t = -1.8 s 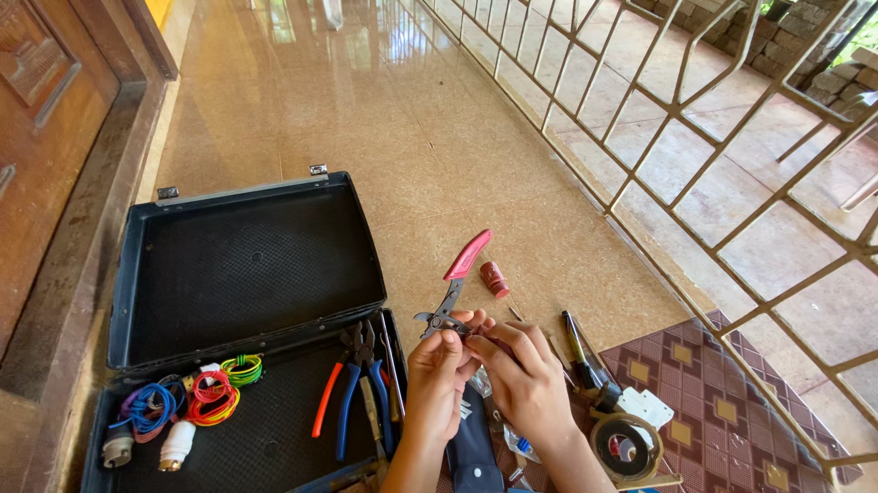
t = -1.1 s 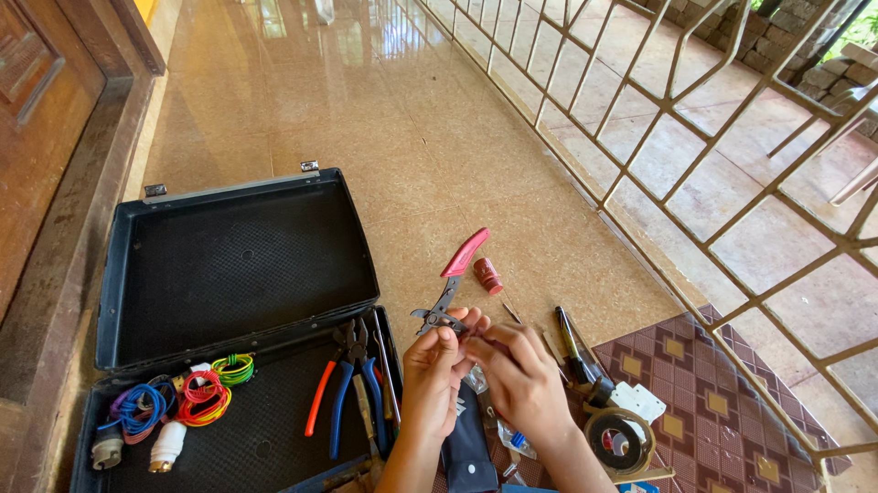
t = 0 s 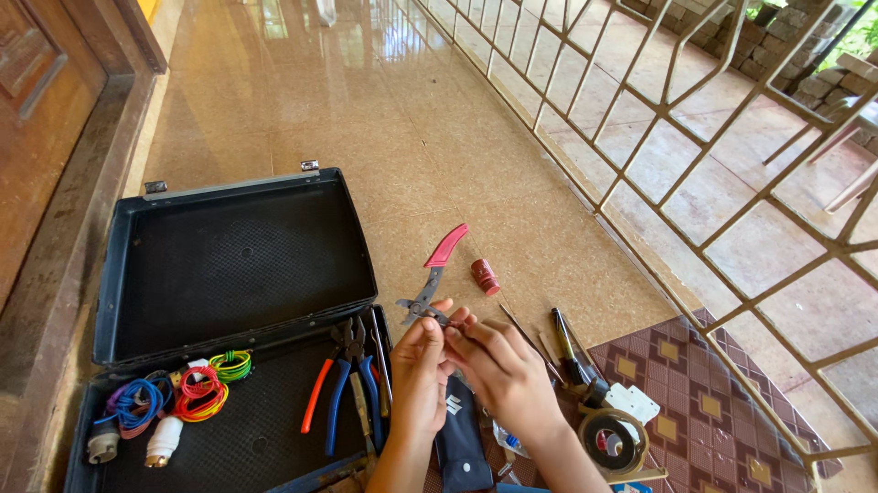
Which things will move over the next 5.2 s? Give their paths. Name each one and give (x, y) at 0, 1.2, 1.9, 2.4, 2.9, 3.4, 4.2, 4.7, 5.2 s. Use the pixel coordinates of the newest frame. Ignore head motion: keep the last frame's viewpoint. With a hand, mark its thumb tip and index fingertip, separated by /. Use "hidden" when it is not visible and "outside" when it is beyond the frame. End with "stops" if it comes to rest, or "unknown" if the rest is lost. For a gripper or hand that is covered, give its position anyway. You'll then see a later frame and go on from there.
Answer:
wire stripper with pink-red handles: (425, 299) (414, 287) (448, 298) (452, 299) (424, 304) (417, 325) (411, 327) stops
dark red cloth rag: hidden (506, 353) (492, 360) (492, 367) (493, 358) (509, 355) hidden hidden hidden
left hand: (429, 323)/(449, 304) (416, 319)/(427, 293) (445, 330)/(455, 305) (458, 331)/(462, 305) (436, 330)/(441, 309) (448, 336)/(446, 324) (441, 334)/(439, 326) stops
right hand: (457, 363)/(455, 332) (479, 351)/(482, 332) (471, 353)/(473, 338) (466, 351)/(484, 354) (471, 354)/(472, 334) (486, 337)/(487, 322) (477, 345)/(475, 325) (487, 342)/(485, 321) (474, 349)/(468, 330)

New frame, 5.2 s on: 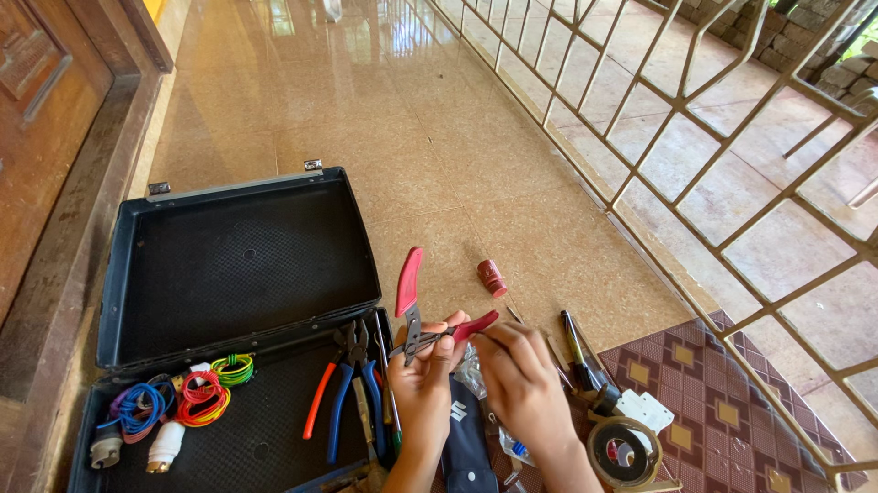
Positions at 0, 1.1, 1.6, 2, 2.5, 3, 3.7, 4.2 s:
dark red cloth rag: hidden (531, 362) (535, 355) (509, 319) (497, 321) (510, 343) (493, 328) (514, 334)
right hand: (482, 354)/(477, 334) (561, 305)/(520, 327) (550, 323)/(542, 314) (499, 346)/(500, 322) (490, 348)/(491, 325) (502, 343)/(504, 315) (482, 357)/(482, 332) (507, 339)/(507, 319)

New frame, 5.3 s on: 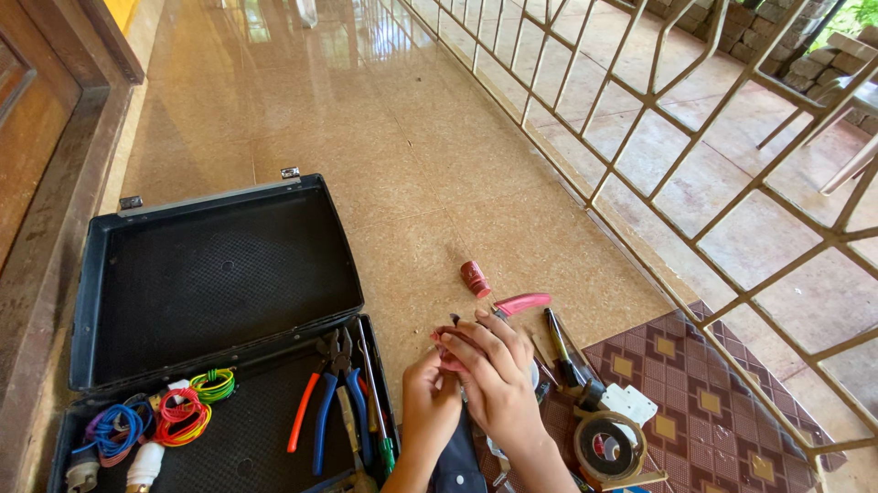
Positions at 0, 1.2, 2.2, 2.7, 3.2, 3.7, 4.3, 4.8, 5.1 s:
wire stripper with pink-red handles: (499, 311) (528, 332) (463, 341) (456, 338) (457, 342) (454, 341) stops
dark red cloth rag: (451, 356) (461, 338) (489, 338) (550, 340) (515, 336) (517, 332) (499, 340) (514, 332) (494, 339)
left hand: (457, 362)/(469, 354) (462, 352)/(473, 343) (437, 339)/(458, 358) (443, 340)/(456, 336) (443, 340)/(456, 336) (439, 340)/(452, 334) (437, 343)/(450, 335) stops
right hand: (455, 363)/(450, 335) (471, 352)/(467, 324) (502, 352)/(491, 313) (537, 316)/(540, 295) (497, 345)/(493, 314) (490, 328)/(492, 309) (489, 347)/(475, 318) (493, 332)/(493, 311) (485, 344)/(473, 320)

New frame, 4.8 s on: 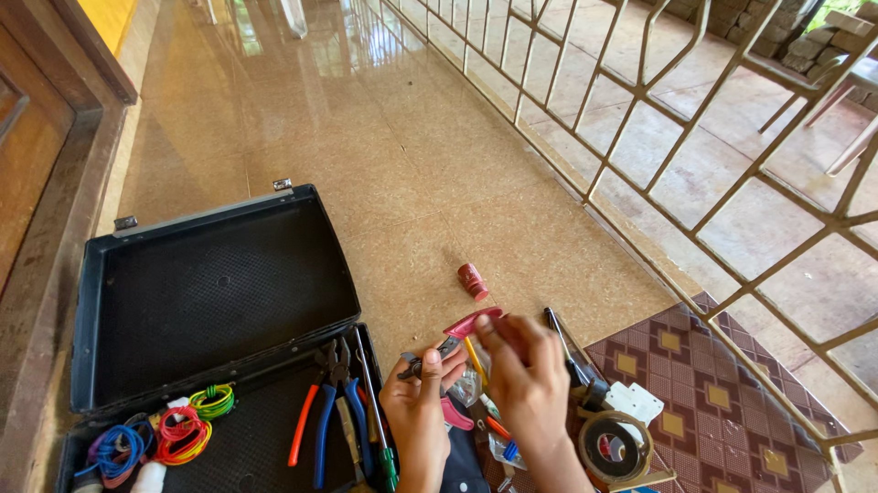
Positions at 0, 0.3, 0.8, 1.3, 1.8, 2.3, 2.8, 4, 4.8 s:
wire stripper with pink-red handles: (447, 348) (442, 348) (446, 347) (437, 334) (443, 363) (469, 368) (459, 363) (428, 342) (296, 365)
dark red cloth rag: (506, 337) (487, 345) (496, 342) (414, 373) (483, 347) (520, 356) (534, 363) (438, 378) hidden
left hand: (432, 351)/(444, 343) (428, 353)/(438, 343) (431, 351)/(440, 344) (405, 348)/(427, 340) (463, 357)/(464, 357) (470, 368)/(465, 367) (475, 370)/(469, 362) (432, 342)/(436, 333) (269, 352)/(274, 330)
right hand: (486, 338)/(484, 317) (477, 350)/(465, 326) (483, 347)/(473, 323) (425, 392)/(407, 359) (476, 360)/(475, 329) (492, 371)/(507, 348) (494, 363)/(516, 352) (445, 373)/(447, 316) (354, 448)/(351, 418)

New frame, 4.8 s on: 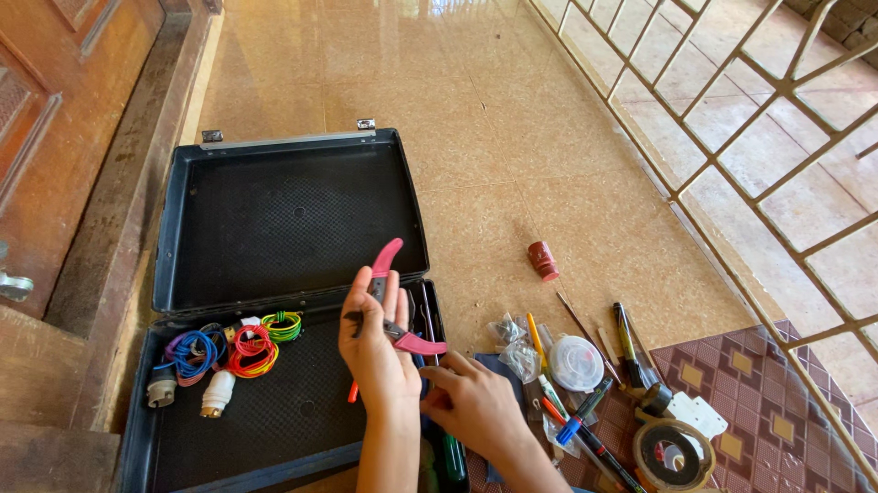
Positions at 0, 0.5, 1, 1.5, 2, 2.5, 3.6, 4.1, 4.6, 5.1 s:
wire stripper with pink-red handles: (383, 312) (384, 312) (382, 314) (369, 318) (418, 313) (482, 319) (543, 338) (536, 345) stops
dark red cloth rag: hidden hidden (510, 413) (509, 405) (562, 385) (569, 379) (587, 399) stops
yellow tester screwdriver: hidden hidden hidden hidden (537, 319) (508, 317) (668, 368) (659, 411) (650, 401) (646, 397)
left hand: (362, 295)/(365, 274) (363, 295)/(370, 277) (362, 296)/(368, 278) (344, 298)/(354, 280) (407, 297)/(416, 279) (480, 307)/(485, 301) (547, 331)/(541, 303) (553, 349)/(546, 324) stops
right hand: (425, 402)/(425, 373) (424, 399)/(426, 390) (433, 397)/(432, 375) (431, 380)/(437, 364) (575, 334)/(573, 325) (564, 328)/(553, 323) (698, 373)/(672, 354) (620, 373)/(635, 365) (604, 363)/(614, 363) (602, 359)/(610, 358)

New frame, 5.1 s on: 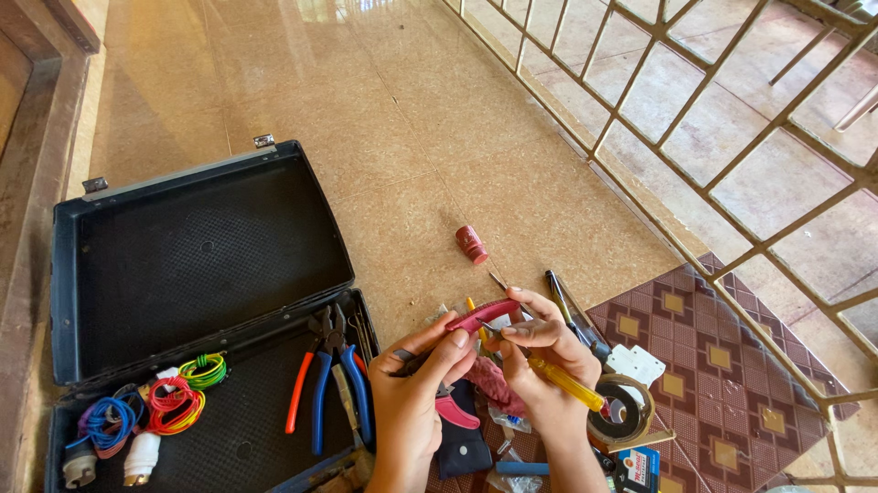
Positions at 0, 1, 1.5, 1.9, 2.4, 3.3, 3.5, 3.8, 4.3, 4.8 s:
wire stripper with pink-red handles: (442, 342) (425, 334) stops
yellow tester screwdriver: (546, 371) (527, 354) (532, 340) (538, 346) (527, 356) (530, 351) (531, 352) (527, 347) (527, 356) (515, 358)
left hand: (455, 337)/(452, 316) (438, 330)/(432, 308) stops
right hand: (503, 342)/(508, 339) (486, 334)/(490, 325) (484, 324)/(490, 321) (489, 324)/(495, 318) (480, 333)/(488, 323) (486, 331)/(493, 325) (485, 331)/(493, 327) (481, 330)/(489, 324) (479, 332)/(489, 324) (474, 336)/(480, 330)

